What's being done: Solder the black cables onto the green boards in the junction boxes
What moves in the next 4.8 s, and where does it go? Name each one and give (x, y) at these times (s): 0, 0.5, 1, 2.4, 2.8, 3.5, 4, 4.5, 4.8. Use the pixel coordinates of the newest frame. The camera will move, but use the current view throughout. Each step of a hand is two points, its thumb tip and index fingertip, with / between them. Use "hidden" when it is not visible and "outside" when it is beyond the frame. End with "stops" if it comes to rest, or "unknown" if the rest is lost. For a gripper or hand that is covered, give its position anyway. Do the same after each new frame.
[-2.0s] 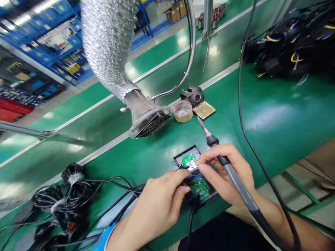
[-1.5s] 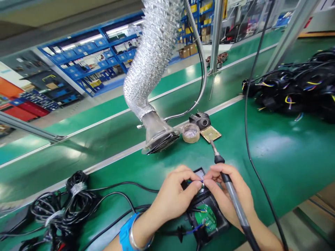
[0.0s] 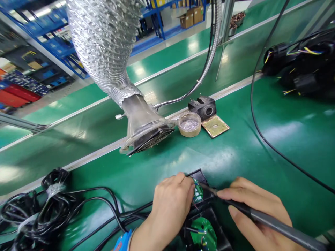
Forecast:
soldering iron: (259, 217) (256, 214) (259, 211) (227, 205) (228, 204) (260, 228) (256, 228) (242, 239) (266, 240)
pair of black cables: (139, 211) (140, 209) (139, 210) (130, 217) (135, 216) stops
left hand: (191, 184)/(191, 187) (191, 184)/(192, 187) (190, 184)/(192, 187) (190, 207)/(196, 198) (194, 191)/(198, 193) (190, 189)/(199, 190) (190, 189)/(197, 190) stops
right hand: (232, 207)/(220, 197) (234, 207)/(221, 194) (238, 202)/(225, 183) (213, 191)/(204, 181) (213, 191)/(204, 178) (240, 221)/(228, 206) (239, 219)/(225, 204) (234, 223)/(220, 217) (250, 224)/(235, 213)

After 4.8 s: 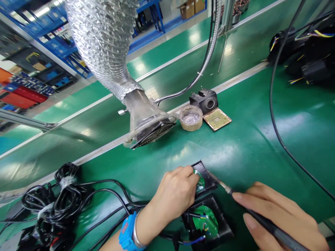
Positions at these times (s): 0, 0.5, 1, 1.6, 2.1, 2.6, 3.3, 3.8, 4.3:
soldering iron: (264, 222) (243, 210) (268, 225) (257, 220) (266, 224) (261, 221) (241, 216) hidden hidden
black cable with blue and brown wires: (165, 236) (165, 236) (165, 236) (165, 236) (165, 236) (165, 236) (165, 236) (156, 227) (161, 221)
pair of black cables: (139, 205) (131, 210) (133, 210) (136, 207) (136, 207) (136, 206) (129, 214) (151, 212) (152, 207)
left hand: (192, 180)/(197, 181) (190, 182)/(198, 180) (193, 180)/(198, 179) (191, 178)/(197, 178) (191, 179)/(197, 178) (192, 179)/(198, 179) (190, 186)/(199, 179) (110, 230)/(118, 213) (150, 247)/(156, 237)
right hand: (250, 210)/(234, 199) (222, 194)/(216, 188) (241, 208)/(228, 190) (234, 207)/(220, 193) (244, 210)/(228, 196) (237, 206)/(223, 194) (219, 203)/(210, 185) unknown

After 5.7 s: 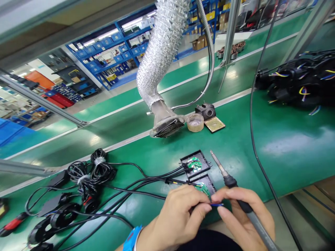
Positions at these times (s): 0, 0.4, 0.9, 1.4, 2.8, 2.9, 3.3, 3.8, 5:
soldering iron: (247, 208) (247, 207) (234, 210) (226, 195) (237, 195) (237, 196) (237, 201) (229, 191) (235, 190)
black cable with blue and brown wires: (154, 196) (153, 201) (154, 194) (161, 188) (161, 190) (161, 190) (161, 190) stops
left hand: (208, 205)/(212, 207) (210, 208)/(207, 214) (200, 194)/(203, 196) (199, 189)/(199, 196) (198, 185)/(199, 191) (198, 185)/(199, 191) (198, 185)/(199, 193) (198, 186)/(200, 192) (194, 184)/(203, 189)
right hand: (225, 208)/(228, 195) (222, 208)/(226, 196) (213, 207)/(216, 202) (218, 188)/(210, 181) (235, 202)/(223, 195) (235, 202)/(223, 194) (239, 206)/(228, 200) (219, 190)/(213, 182) (227, 192)/(218, 180)

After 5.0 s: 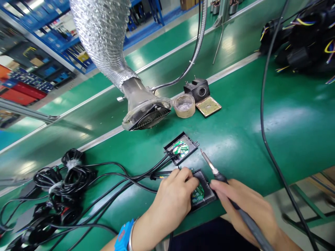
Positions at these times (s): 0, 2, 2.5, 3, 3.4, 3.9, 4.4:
soldering iron: (240, 209) hidden (227, 115) (218, 92) (209, 93) stops
black junction box with green board: (198, 192) (197, 191) (196, 193) (189, 198) (191, 200) (140, 226) (136, 238)
black cable with blue and brown wires: (147, 188) (149, 188) (149, 186) (156, 191) (156, 191) (131, 170) (141, 179)
left hand: (185, 184)/(196, 187) (190, 185)/(193, 190) (190, 189)/(196, 190) (160, 221)/(163, 213) (191, 225)/(191, 207) outside/(138, 237) outside/(134, 219)

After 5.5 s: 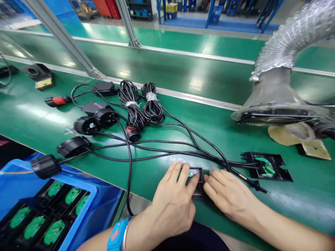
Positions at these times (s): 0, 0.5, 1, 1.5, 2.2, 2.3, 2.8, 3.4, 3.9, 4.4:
black junction box with green board: (189, 183) (187, 177) (184, 186) (180, 186) (180, 186) (180, 185) (182, 185) stops
black cable with blue and brown wires: (222, 156) (222, 155) (221, 163) stops
thick black power cable: (129, 185) (129, 185) (127, 190) (122, 183) (118, 210) (112, 215) (121, 176) (118, 180) (117, 179) (108, 180)
left hand: (194, 201)/(198, 175) (197, 208)/(201, 180) (171, 202)/(169, 195) (169, 187)/(173, 184) (171, 189)/(171, 185) (171, 188)/(173, 180) (168, 180)/(165, 186) (161, 182)/(167, 183) (163, 184)/(166, 188) (166, 183)/(168, 181)
right hand: (211, 187)/(205, 187) (215, 183)/(204, 179) (188, 181)/(181, 182) (179, 188)/(178, 190) (177, 189)/(181, 192) (176, 188)/(180, 188) (176, 184)/(179, 188) (173, 190)/(174, 182) (175, 192)/(174, 185) (194, 191)/(182, 183)

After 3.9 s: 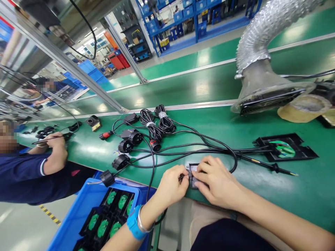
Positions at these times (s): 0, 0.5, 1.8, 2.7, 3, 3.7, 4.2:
black junction box with green board: (285, 148) (285, 148) (284, 146) (252, 166) (255, 164) (237, 150) (238, 151)
black junction box with green board: (202, 177) (203, 177) (209, 187) stops
thick black power cable: (151, 181) (146, 183) (147, 163) stops
left hand: (185, 177)/(188, 179) (188, 176)/(190, 175) (234, 159)/(236, 152) (250, 139)/(264, 120) (264, 181)/(258, 137) (244, 158)/(241, 139) (244, 157)/(243, 143)
right hand: (195, 182)/(194, 177) (211, 178)/(200, 174) (297, 151)/(291, 133) (276, 158)/(265, 154) (271, 143)/(262, 144) (254, 140)/(248, 143) (257, 143)/(246, 144)

